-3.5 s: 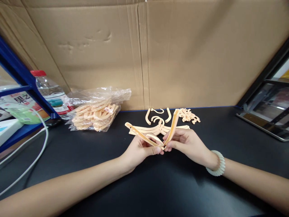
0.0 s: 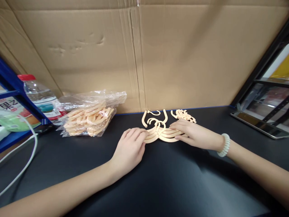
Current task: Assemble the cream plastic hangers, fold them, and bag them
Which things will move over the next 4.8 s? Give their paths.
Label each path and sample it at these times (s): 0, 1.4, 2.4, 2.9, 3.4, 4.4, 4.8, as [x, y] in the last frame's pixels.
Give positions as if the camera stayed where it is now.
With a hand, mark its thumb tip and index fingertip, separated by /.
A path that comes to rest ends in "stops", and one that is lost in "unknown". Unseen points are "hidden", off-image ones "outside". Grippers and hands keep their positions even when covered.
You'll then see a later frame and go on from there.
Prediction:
cream plastic folding hanger: [144, 119] [144, 119] [144, 119] [144, 119] [144, 113] [151, 146] [147, 140]
cream plastic hanger hook: [154, 113] [154, 113] [154, 113] [154, 113] [152, 112] [172, 123] [173, 128]
left hand: [141, 142]/[149, 138] [142, 141]/[149, 137] [147, 146]/[151, 149] [147, 144]/[150, 147] [145, 120]/[143, 116] [156, 140]/[152, 137] [150, 136]/[149, 136]
right hand: [176, 136]/[170, 131] [173, 139]/[165, 126] [179, 134]/[182, 137] [176, 130]/[179, 132] [155, 114]/[155, 112] [173, 121]/[171, 121] [168, 133]/[170, 128]

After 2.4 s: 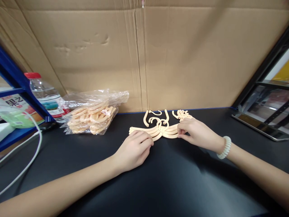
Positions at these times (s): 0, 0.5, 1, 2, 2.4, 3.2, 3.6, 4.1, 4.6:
cream plastic folding hanger: [145, 119] [145, 119] [146, 113] [154, 145] [150, 138] [148, 137] [148, 141] [150, 145] [150, 145]
cream plastic hanger hook: [156, 113] [156, 113] [154, 112] [174, 122] [175, 127] [169, 125] [175, 131] [172, 131] [172, 132]
left hand: [149, 145]/[153, 148] [149, 143]/[152, 145] [146, 120]/[145, 115] [158, 139]/[154, 136] [152, 134]/[152, 135] [157, 141]/[151, 138] [157, 144]/[156, 144] [157, 147]/[158, 147] [158, 147]/[157, 147]
right hand: [180, 133]/[183, 137] [178, 130]/[181, 132] [156, 113]/[157, 112] [175, 121]/[173, 121] [170, 133]/[172, 128] [167, 139]/[169, 135] [167, 140]/[168, 141] [164, 143]/[167, 144] [163, 144]/[168, 144]

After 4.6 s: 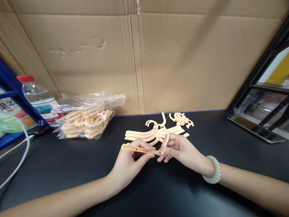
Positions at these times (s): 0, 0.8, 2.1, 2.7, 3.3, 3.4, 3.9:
cream plastic hanger hook: [167, 137] [166, 141] [159, 134] [158, 132] [158, 132] [159, 132] [161, 132]
cream plastic hanger arm: [164, 119] [164, 119] [164, 119] [163, 121] [169, 111] [169, 115] [168, 125]
left hand: [153, 153]/[152, 152] [154, 153]/[150, 149] [153, 146]/[147, 143] [151, 144]/[145, 141] stops
right hand: [158, 150]/[164, 149] [157, 152]/[164, 150] [169, 120]/[165, 121] [170, 120]/[165, 120] [173, 112]/[169, 112] [176, 115]/[170, 113] [174, 134]/[170, 131]

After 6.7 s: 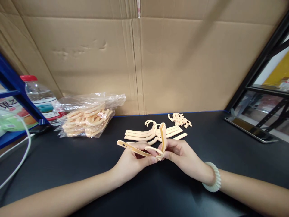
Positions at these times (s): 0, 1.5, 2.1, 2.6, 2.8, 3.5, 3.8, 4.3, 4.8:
cream plastic folding hanger: [158, 138] [158, 138] [158, 138] [158, 138] [158, 138] [158, 138] [158, 138] [158, 138] [151, 126]
cream plastic folding hanger: [159, 156] [156, 147] [157, 141] [158, 140] [158, 140] [157, 135] [156, 135] [156, 135] [153, 129]
cream plastic folding hanger: [156, 134] [156, 134] [156, 134] [156, 134] [156, 134] [156, 134] [156, 134] [156, 134] [151, 123]
cream plastic folding hanger: [155, 130] [155, 130] [155, 130] [155, 130] [155, 130] [155, 130] [155, 130] [155, 130] [150, 121]
left hand: [158, 159]/[160, 158] [134, 136]/[129, 130] [148, 157]/[155, 152] [149, 157]/[155, 151] [149, 157]/[155, 150] [149, 155]/[154, 144] [149, 155]/[154, 143] [149, 156]/[154, 142] [145, 148]/[149, 134]
right hand: [158, 155]/[157, 155] [182, 146]/[185, 147] [182, 143]/[184, 142] [167, 153]/[157, 137] [167, 149]/[157, 136] [165, 138]/[160, 128] [177, 122]/[172, 118] [162, 143]/[162, 126] [159, 134]/[158, 122]

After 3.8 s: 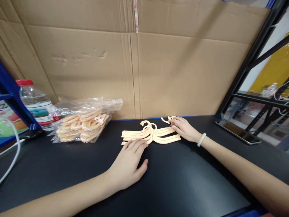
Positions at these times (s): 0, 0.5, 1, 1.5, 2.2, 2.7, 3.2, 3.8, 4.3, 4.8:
cream plastic folding hanger: [153, 135] [153, 135] [149, 129] stops
cream plastic folding hanger: [153, 139] [152, 138] [149, 133] [149, 134] [149, 134] [149, 133] [150, 132] stops
cream plastic folding hanger: [151, 133] [151, 133] [148, 127] stops
left hand: [145, 159]/[151, 146] [145, 159]/[150, 146] [142, 152]/[146, 138] [139, 151]/[142, 138] [136, 148]/[138, 138] [131, 143]/[133, 136] [130, 141]/[133, 136] [130, 139]/[131, 138] [131, 137]/[131, 139] [132, 137]/[131, 138]
right hand: [172, 126]/[168, 123] [158, 147]/[158, 130] [155, 137]/[154, 126] [156, 138]/[155, 129] [165, 140]/[161, 131] [166, 138]/[161, 130] [168, 135]/[163, 132] [185, 119]/[182, 120] [186, 120]/[186, 121] [190, 118]/[188, 118]

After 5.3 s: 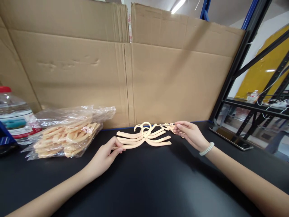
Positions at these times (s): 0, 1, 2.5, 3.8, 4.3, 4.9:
cream plastic folding hanger: [145, 140] [141, 132] [142, 133] [143, 138] [143, 134] [141, 134]
small cream plastic hanger clip: [177, 127] [181, 126] [178, 128] [171, 136] [173, 130] [175, 126]
left hand: [123, 146]/[120, 150] [121, 143]/[116, 147] [121, 144]/[116, 147] [122, 146]/[116, 148] [123, 146]/[118, 149] [126, 148]/[126, 153]
right hand: [178, 123]/[176, 125] [171, 129]/[170, 134] [171, 138]/[171, 135] [167, 141]/[171, 142] [166, 138]/[171, 139] [168, 134]/[171, 134]

